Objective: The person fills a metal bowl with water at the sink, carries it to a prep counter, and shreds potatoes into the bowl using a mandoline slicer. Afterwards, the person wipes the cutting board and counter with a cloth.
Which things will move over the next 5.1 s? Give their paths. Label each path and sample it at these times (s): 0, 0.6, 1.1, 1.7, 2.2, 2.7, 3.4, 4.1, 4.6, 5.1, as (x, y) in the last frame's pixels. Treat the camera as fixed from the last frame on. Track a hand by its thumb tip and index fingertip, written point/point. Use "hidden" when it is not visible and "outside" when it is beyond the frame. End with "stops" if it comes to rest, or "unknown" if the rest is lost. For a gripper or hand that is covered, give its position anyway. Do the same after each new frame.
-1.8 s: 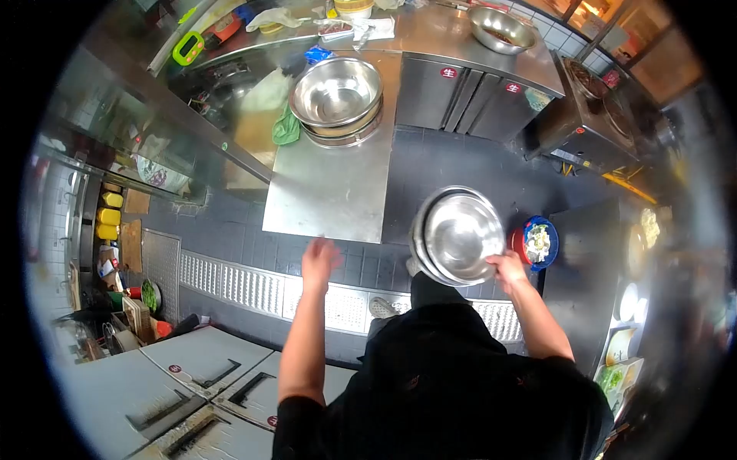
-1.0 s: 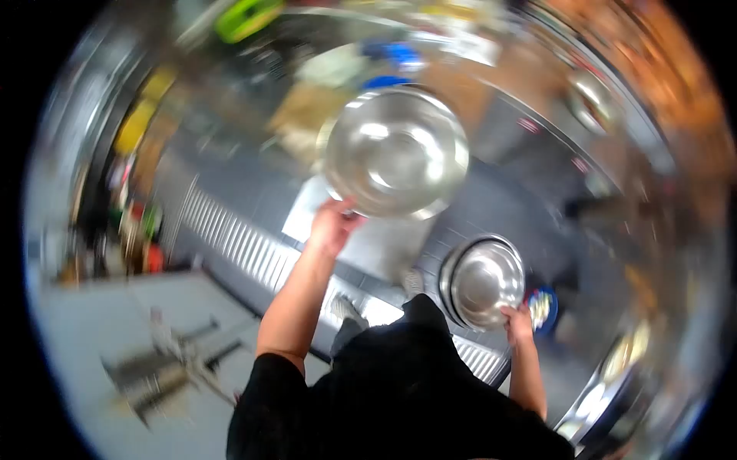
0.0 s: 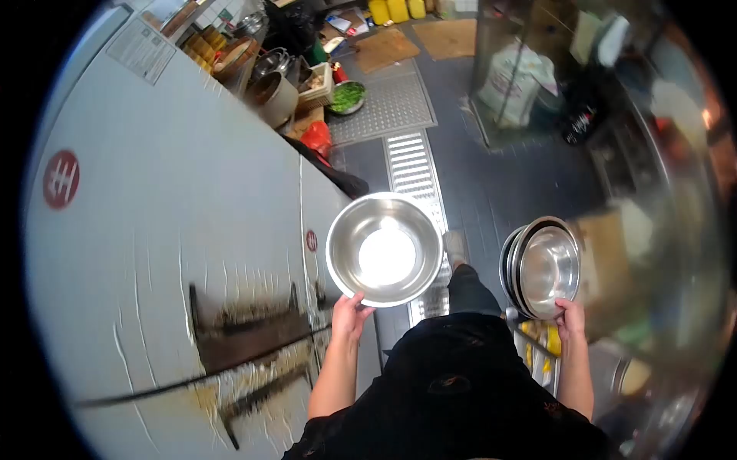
large steel bowl: (385, 250) (347, 120) (335, 129) (350, 125) (350, 22) outside outside outside outside outside
stack of steel bowls: (541, 268) (390, 54) (373, 105) (347, 125) hidden hidden hidden hidden hidden hidden
left hand: (360, 292)/(362, 285) (342, 159)/(342, 158) (328, 133)/(331, 137) (348, 105)/(352, 115) (345, 26)/(345, 29) outside outside outside outside outside
right hand: (559, 301)/(558, 295) (418, 62)/(419, 63) (392, 103)/(396, 105) (373, 119)/(378, 115) (440, 13)/(446, 13) (443, 17)/(445, 18) outside outside outside outside

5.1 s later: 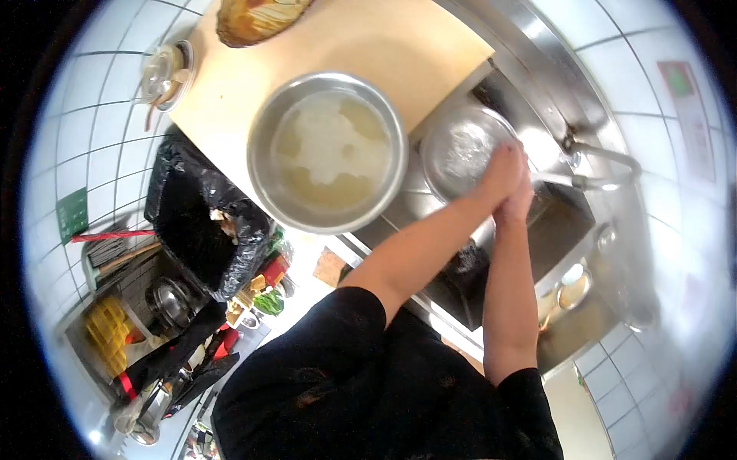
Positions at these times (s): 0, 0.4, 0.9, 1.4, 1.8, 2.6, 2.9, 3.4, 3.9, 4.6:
steel basin of cloudy liquid: (327, 153) (327, 153) (327, 153) (327, 153) (327, 153) (327, 153) (329, 150) (357, 76) (391, 33) (394, 34)
left hand: (524, 157)/(515, 146) (534, 173)/(528, 155) (474, 189)/(467, 168) (430, 189)/(421, 180) (436, 183)/(432, 180) (376, 233)/(371, 214) (340, 223)/(334, 206) (353, 142)/(344, 123) (387, 88)/(386, 77) (434, 175)/(434, 173)
right hand: (521, 150)/(507, 140) (541, 155)/(517, 141) (496, 158)/(473, 159) (500, 146)/(502, 143) (513, 210)/(512, 207) (476, 243)/(479, 239) (476, 242)/(479, 237) (473, 256)/(477, 254) (475, 256)/(479, 253) (479, 273)/(483, 265)

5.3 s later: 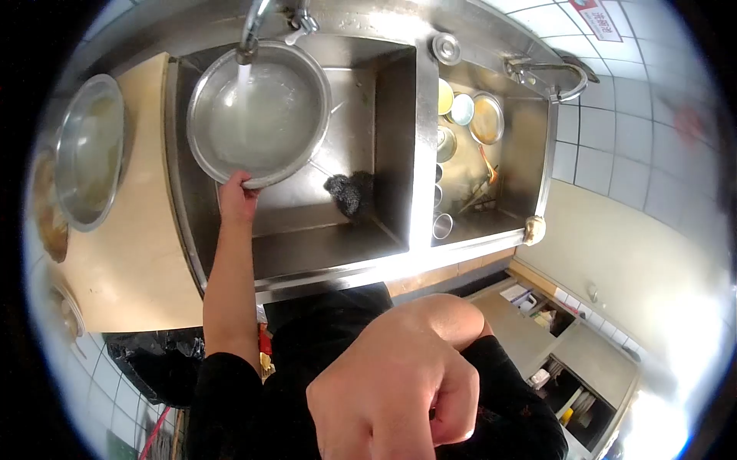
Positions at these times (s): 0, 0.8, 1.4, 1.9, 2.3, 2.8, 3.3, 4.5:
large steel bowl: (259, 114) (235, 162) (237, 170) (237, 172) (233, 173) (233, 172) (244, 183) (382, 446)
left hand: (246, 172)/(244, 170) (232, 230)/(229, 223) (234, 232)/(233, 228) (235, 235)/(234, 226) (236, 234)/(231, 221) (239, 233)/(235, 221) (259, 243)/(252, 235) (399, 430)/(392, 426)

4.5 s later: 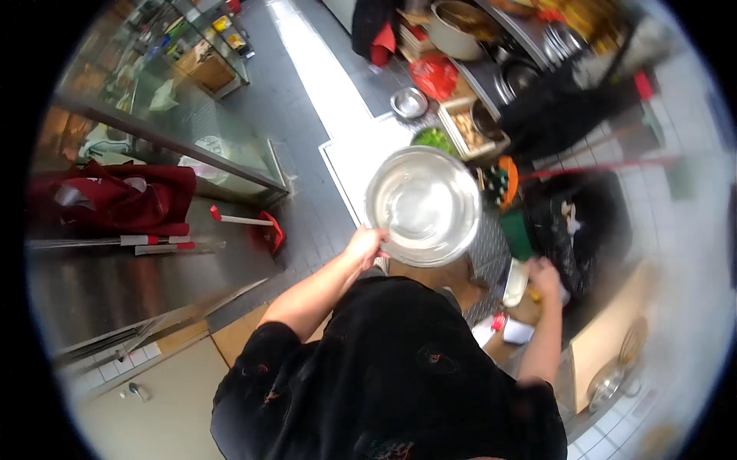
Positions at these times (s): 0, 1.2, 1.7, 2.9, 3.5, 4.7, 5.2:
large steel bowl: (423, 206) (239, 30) outside outside outside outside outside
left hand: (387, 236)/(389, 224) (234, 52)/(236, 56) (229, 5)/(230, 8) outside outside outside outside
right hand: (546, 270)/(545, 256) (340, 5)/(335, 1) (353, 18)/(358, 21) outside outside outside outside

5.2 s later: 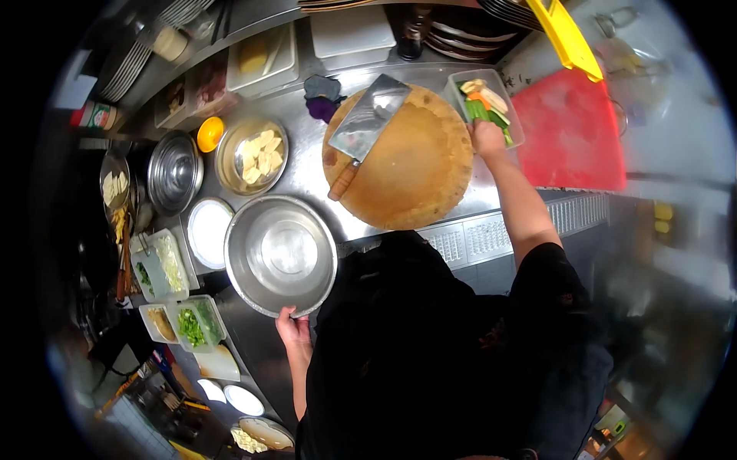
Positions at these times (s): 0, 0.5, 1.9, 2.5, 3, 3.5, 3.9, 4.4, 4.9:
large steel bowl: (281, 255) (275, 263) (288, 249) (271, 228) (269, 176) (261, 158) stops
clear tub of vegetables: (485, 108) (498, 114) stops
steel bowl of pale slices: (252, 155) (252, 155) (249, 158) (257, 133) (463, 196) (537, 366) (523, 426) outside outside
left hand: (291, 307)/(290, 297) (292, 313)/(289, 304) (299, 297)/(296, 288) (271, 276)/(269, 262) (262, 225)/(268, 219) (282, 221)/(273, 209) (454, 305)/(444, 289) (481, 296)/(474, 287) (477, 367)/(467, 361)
right hand: (466, 126)/(476, 130) (372, 206)/(371, 207) (275, 154)/(280, 149) (302, 133)/(303, 133) (484, 245)/(483, 240) (514, 379)/(515, 375) (505, 427)/(505, 425) outside/(476, 459) outside

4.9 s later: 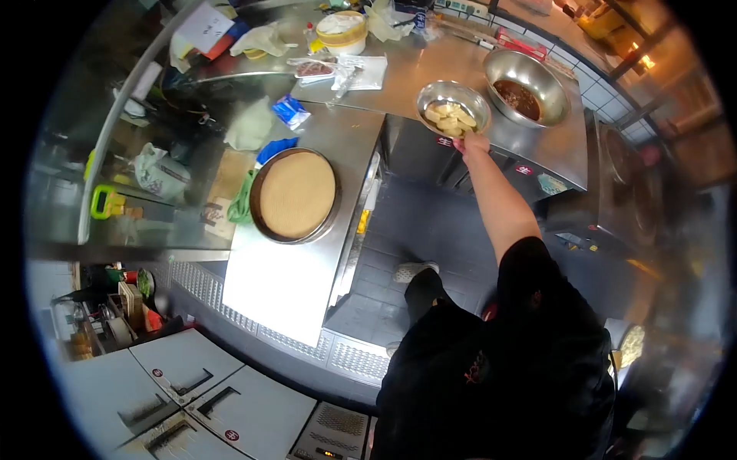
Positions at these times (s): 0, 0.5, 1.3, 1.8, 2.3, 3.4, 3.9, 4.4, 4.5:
steel bowl of pale slices: (453, 110) (434, 79) hidden hidden hidden hidden hidden hidden hidden
left hand: (366, 419)/(373, 421) (399, 403)/(406, 403) (493, 429)/(497, 426) outside outside outside outside outside outside
right hand: (465, 132)/(464, 130) (415, 176)/(419, 176) outside outside outside outside outside outside outside

